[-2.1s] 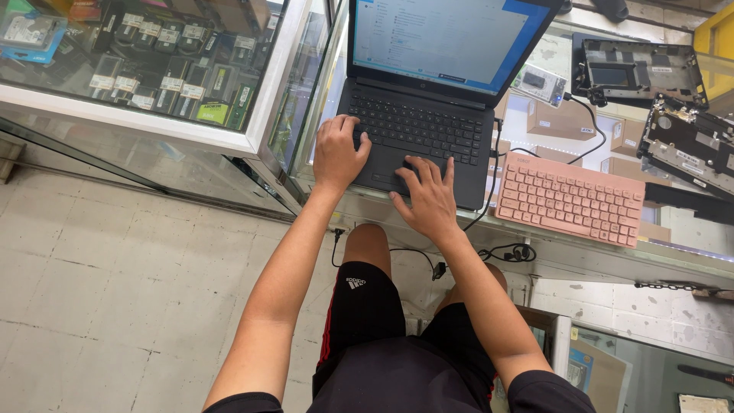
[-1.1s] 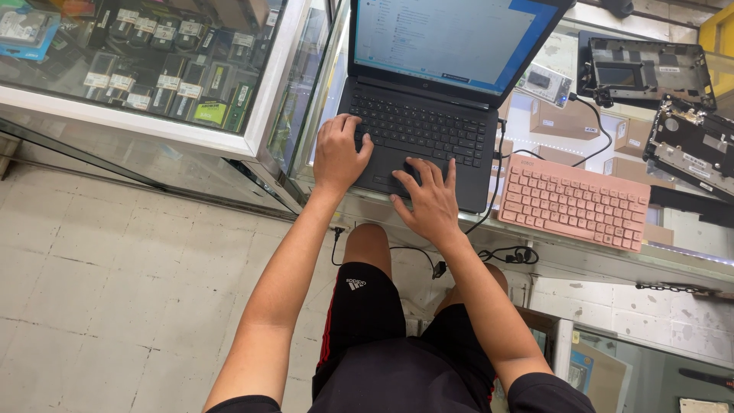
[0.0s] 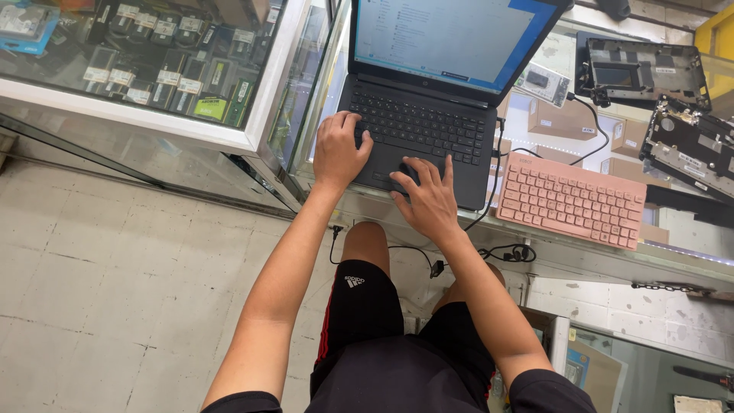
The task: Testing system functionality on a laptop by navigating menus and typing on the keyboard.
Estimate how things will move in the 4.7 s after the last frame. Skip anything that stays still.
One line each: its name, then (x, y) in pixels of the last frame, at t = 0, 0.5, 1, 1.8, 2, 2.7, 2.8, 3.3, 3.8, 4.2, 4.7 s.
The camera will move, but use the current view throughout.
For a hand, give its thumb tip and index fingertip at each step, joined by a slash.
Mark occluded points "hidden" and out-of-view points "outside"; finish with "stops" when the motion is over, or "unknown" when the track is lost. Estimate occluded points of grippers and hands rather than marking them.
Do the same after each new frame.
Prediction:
left hand: (366, 133)/(359, 120) (375, 139)/(367, 118) (380, 142)/(374, 120) (375, 140)/(370, 122) (377, 141)/(372, 124) (372, 138)/(367, 122) (383, 151)/(381, 129) (380, 140)/(375, 118) (378, 144)/(374, 123) (382, 150)/(377, 129) (378, 145)/(369, 127)
right hand: (393, 191)/(392, 177) (392, 193)/(399, 170) (391, 191)/(400, 164) (389, 189)/(403, 165) (389, 189)/(403, 169) (388, 190)/(403, 168) (388, 189)/(403, 168) (388, 183)/(406, 162) (420, 253)/(442, 237) (541, 359)/(568, 361) (551, 358)/(575, 364)

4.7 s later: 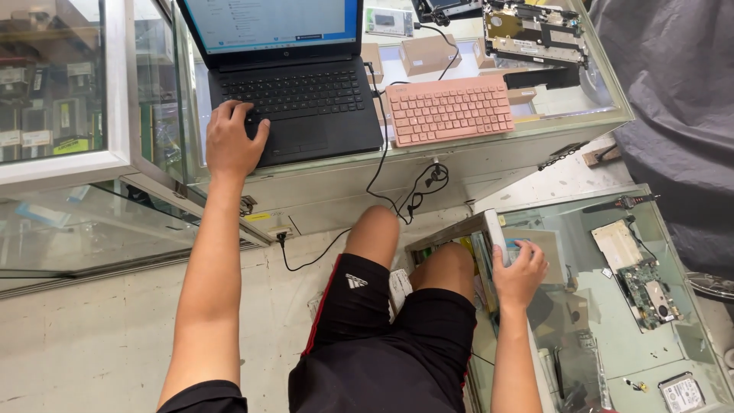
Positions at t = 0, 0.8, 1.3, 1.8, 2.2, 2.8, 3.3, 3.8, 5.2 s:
left hand: (267, 123)/(251, 109) (267, 120)/(252, 102) (266, 120)/(250, 101) (266, 120)/(250, 101) (266, 118)/(251, 101) (282, 147)/(279, 127) (284, 158)/(283, 152) stops
right hand: (498, 248)/(517, 244) (497, 245)/(520, 242) (497, 245)/(518, 242) (496, 244)/(516, 240) (335, 177)/(340, 155) (302, 154)/(300, 132) (301, 155)/(301, 138) (303, 155)/(303, 135) (301, 156)/(303, 132)

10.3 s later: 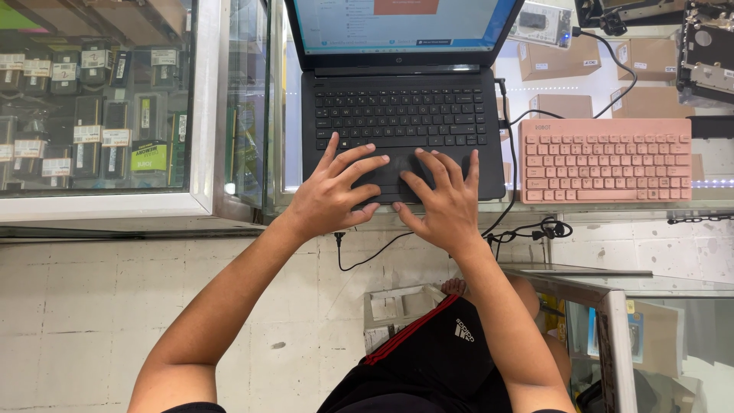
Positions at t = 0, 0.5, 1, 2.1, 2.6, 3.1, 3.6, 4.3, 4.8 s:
right hand: (396, 202)/(404, 176) (395, 202)/(400, 174) (396, 202)/(400, 172) (397, 202)/(404, 174) (469, 140)/(464, 133) (489, 120)/(478, 120) (509, 130)/(499, 129) (403, 201)/(409, 175) (403, 201)/(413, 177)

